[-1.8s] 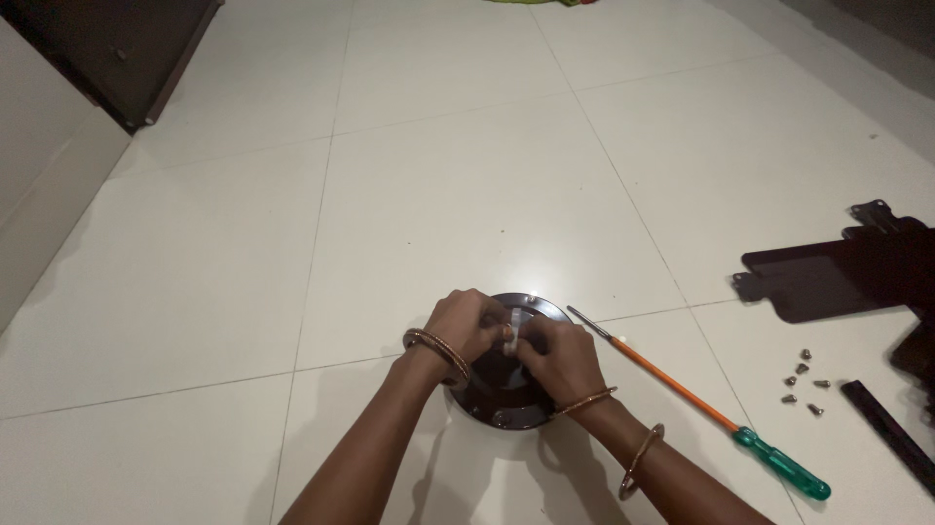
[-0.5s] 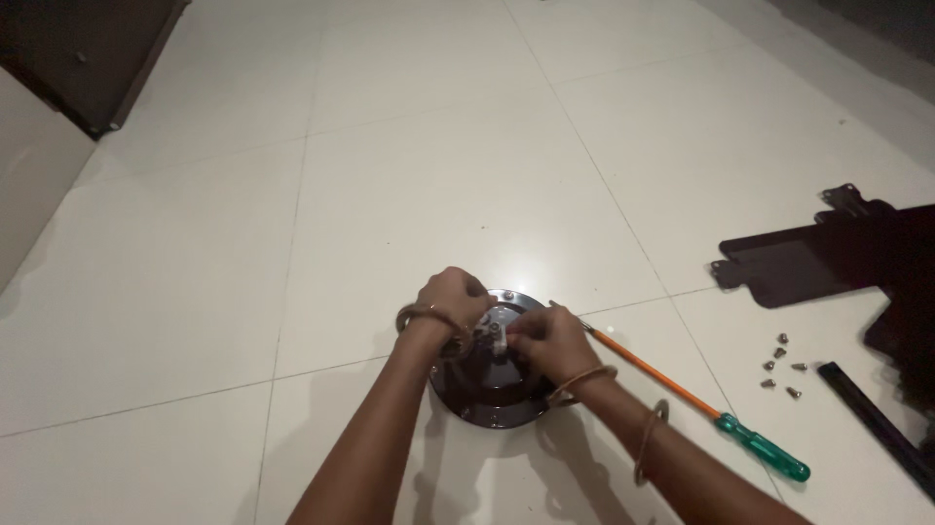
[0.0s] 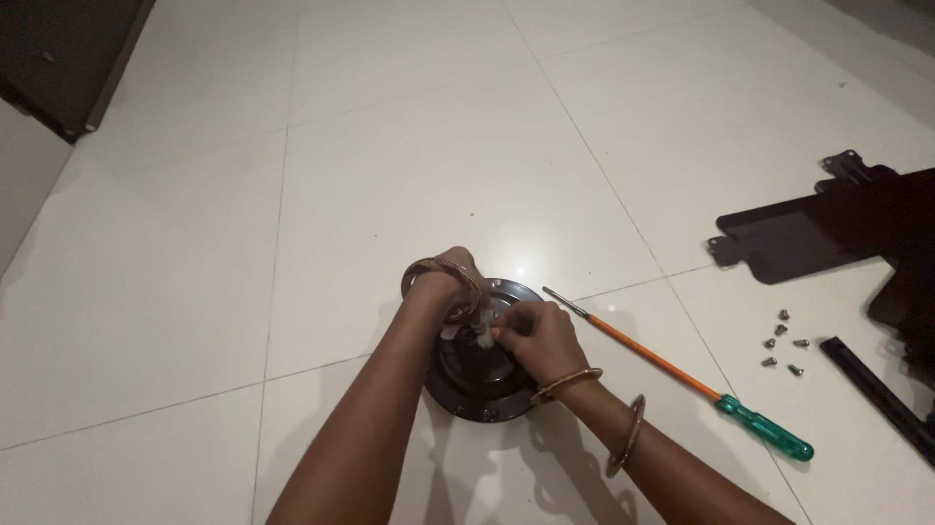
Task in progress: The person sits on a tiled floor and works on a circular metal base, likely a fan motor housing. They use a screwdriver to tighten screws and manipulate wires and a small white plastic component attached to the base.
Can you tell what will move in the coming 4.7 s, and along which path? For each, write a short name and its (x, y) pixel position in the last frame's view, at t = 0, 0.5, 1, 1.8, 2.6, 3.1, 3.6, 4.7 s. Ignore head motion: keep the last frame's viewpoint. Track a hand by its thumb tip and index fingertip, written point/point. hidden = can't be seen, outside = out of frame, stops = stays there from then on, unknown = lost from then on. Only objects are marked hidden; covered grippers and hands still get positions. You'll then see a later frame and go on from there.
left hand: (487, 310)/(469, 302) (486, 293)/(460, 291) (482, 321)/(475, 311) (477, 324)/(475, 312) (479, 326)/(475, 314) (470, 320)/(478, 308) (480, 323)/(477, 310) (494, 340)/(496, 349)
right hand: (495, 333)/(499, 329) (496, 330)/(499, 326) (493, 326)/(497, 322) (494, 328)/(497, 324) (493, 326)/(509, 329) (493, 332)/(501, 327) (504, 341)/(513, 332) (510, 353)/(512, 342)

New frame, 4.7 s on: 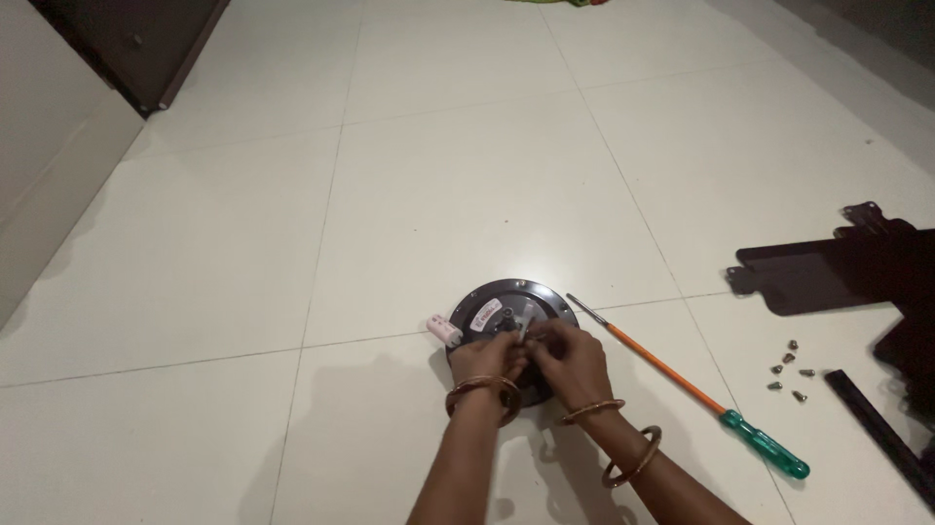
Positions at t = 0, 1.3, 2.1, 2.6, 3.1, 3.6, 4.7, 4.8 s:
white plastic ring bracket: (523, 328) (500, 346) (493, 342) (486, 351) stops
left hand: (515, 333)/(515, 342) (497, 348)/(500, 341) (480, 347)/(485, 341) (483, 348)/(487, 354) (480, 346)/(488, 349) (473, 353)/(483, 353) (478, 346)/(483, 346) (479, 346)/(487, 349)
right hand: (532, 345)/(534, 335) (516, 373)/(511, 367) (486, 317)/(486, 311) (475, 332)/(486, 320) (479, 337)/(490, 337) (479, 351)/(465, 309) (474, 354)/(466, 315) (474, 359)/(468, 315)

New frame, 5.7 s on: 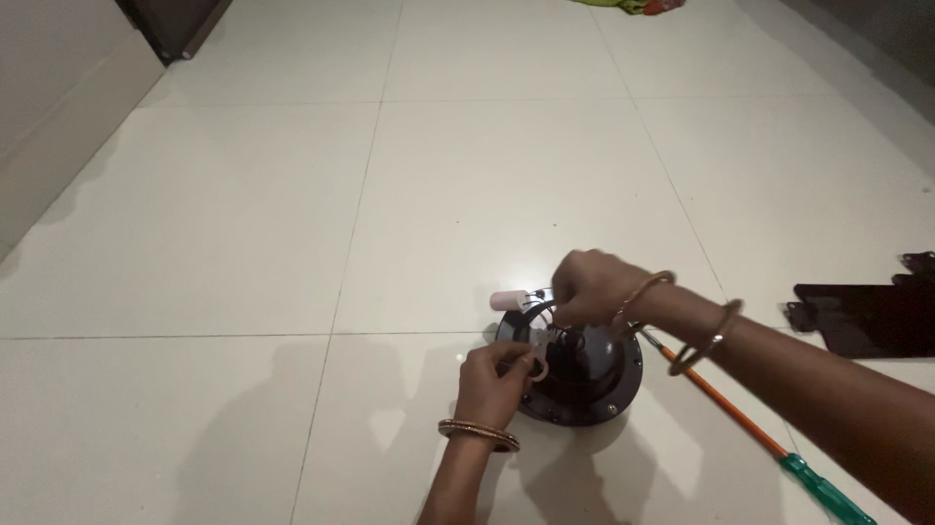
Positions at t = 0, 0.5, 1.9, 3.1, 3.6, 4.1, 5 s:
white plastic ring bracket: (538, 359) (588, 373) (522, 462) (522, 462) (522, 462) (522, 462) (719, 326)
small metal screw: (557, 319) (432, 327) (397, 354) (676, 359) outside stops
left hand: (529, 356)/(531, 350) (536, 366)/(538, 355) (375, 360)/(376, 353) (640, 359)/(639, 361) (613, 364)/(610, 357) (523, 366)/(542, 368) (558, 362)/(515, 333)
right hand: (564, 323)/(568, 320) (620, 339)/(622, 333) (426, 367)/(422, 355) (667, 360)/(665, 357) (705, 311)/(698, 298) (788, 387)/(757, 371) (704, 390)/(693, 367)

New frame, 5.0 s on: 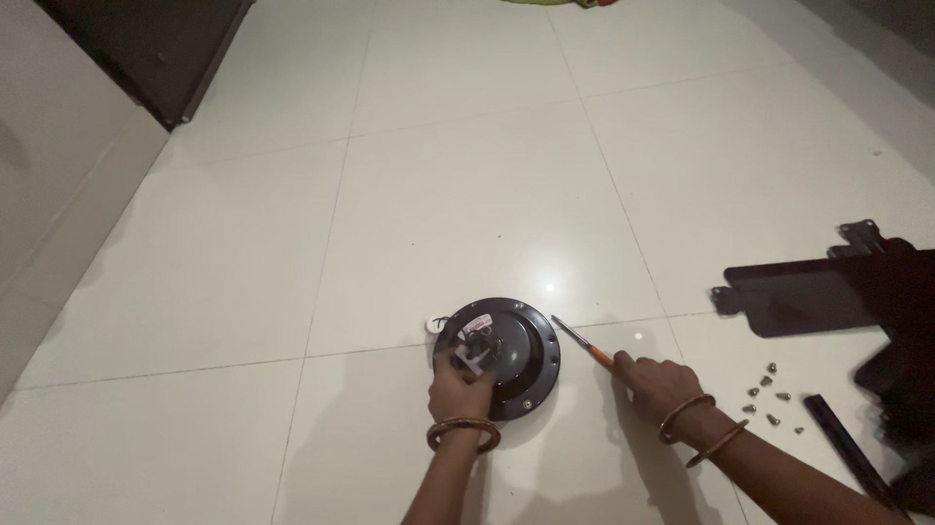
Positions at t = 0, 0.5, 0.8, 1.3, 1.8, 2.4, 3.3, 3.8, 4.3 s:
white plastic ring bracket: (472, 359) (457, 352) (448, 362) (443, 353) (440, 360) (441, 385) (456, 379) (464, 382) (452, 382)
left hand: (494, 376)/(459, 353) (458, 369)/(460, 350) (461, 389)/(461, 369) (490, 390)/(492, 374) (471, 369)/(473, 364) (494, 384)/(499, 378) (496, 378)/(501, 386) (503, 386)/(505, 382) (509, 370)/(504, 361)
right hand: (637, 388)/(627, 367) (616, 372)/(612, 348) (519, 375)/(516, 369) (497, 374)/(497, 379) (507, 371)/(504, 386) (534, 410)/(502, 375) (536, 393)/(515, 384) (536, 380)/(520, 386) (519, 379)/(511, 378)

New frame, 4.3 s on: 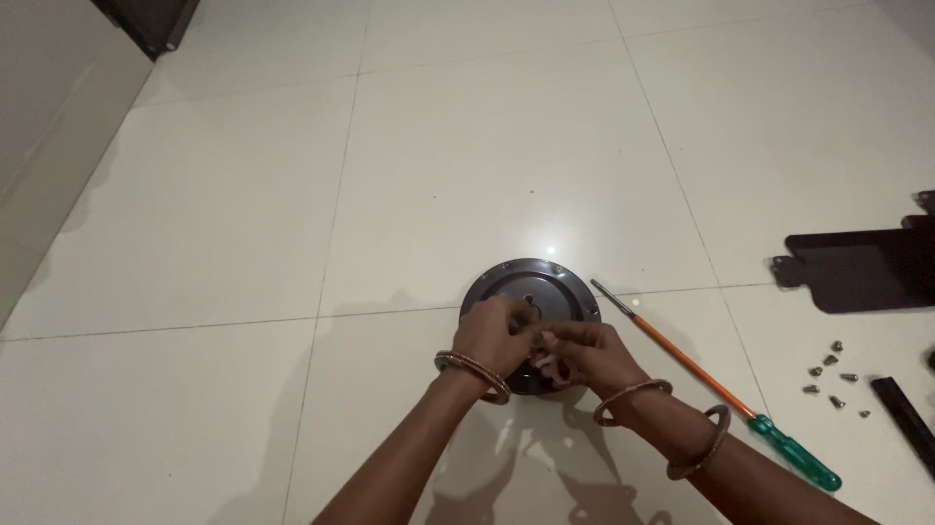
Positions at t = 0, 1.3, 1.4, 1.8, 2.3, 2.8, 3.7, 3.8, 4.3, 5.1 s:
white plastic ring bracket: (552, 359) (554, 354) (556, 352) (534, 342) (553, 352) (545, 354) (551, 341) (551, 340) (555, 351) (556, 373)
pale cylindrical capacitor: (467, 275) (467, 275) (467, 275) (467, 275) (467, 275) (467, 275) (467, 275) (467, 275) (467, 275) (603, 398)
left hand: (538, 327)/(531, 317) (523, 337)/(527, 333) (520, 338)/(527, 330) (524, 342)/(527, 334) (537, 338)/(537, 335) (516, 348)/(517, 337) (546, 337)/(543, 332) (545, 340)/(542, 334) (545, 344)/(540, 336) (548, 356)/(541, 344)
right hand: (546, 336)/(535, 335) (553, 335)/(546, 343) (555, 327)/(546, 337) (546, 345)/(541, 331) (550, 333)/(551, 343) (554, 346)/(549, 354) (559, 329)/(565, 325) (557, 330)/(564, 328) (564, 339)/(564, 339) (569, 351)/(569, 343)

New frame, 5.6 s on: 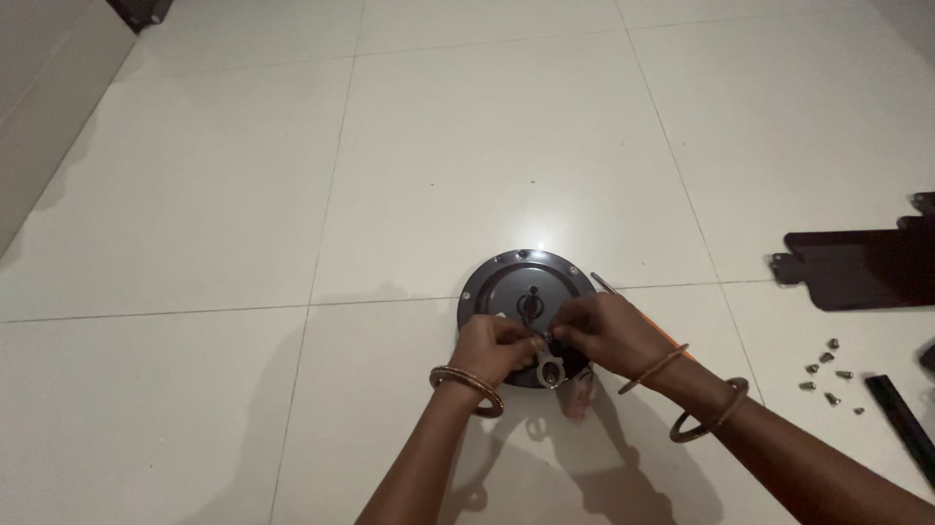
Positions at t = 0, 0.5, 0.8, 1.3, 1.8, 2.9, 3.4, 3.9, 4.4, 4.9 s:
white plastic ring bracket: (548, 363) (557, 346) (557, 357) (555, 346) (549, 346) (550, 343) (533, 334) (543, 268) (543, 268) hidden
pale cylindrical capacitor: (580, 395) (587, 384) (585, 386) (584, 387) (566, 381) (577, 252) (527, 302) (515, 330) (595, 316) (680, 291)
left hand: (538, 343)/(535, 339) (531, 338)/(539, 328) (543, 334)/(546, 333) (526, 324)/(528, 309) (538, 332)/(540, 323) (540, 320)/(539, 335) (528, 325)/(512, 310) (517, 297)/(495, 298) (525, 292)/(549, 304) (594, 281)/(589, 258)
right hand: (560, 333)/(556, 331) (565, 337)/(558, 332) (562, 338)/(562, 331) (565, 337)/(562, 326) (569, 337)/(557, 324) (599, 307)/(567, 283) (584, 322)/(541, 314) (586, 286)/(566, 254) (568, 323)/(562, 295) (609, 246)/(602, 262)

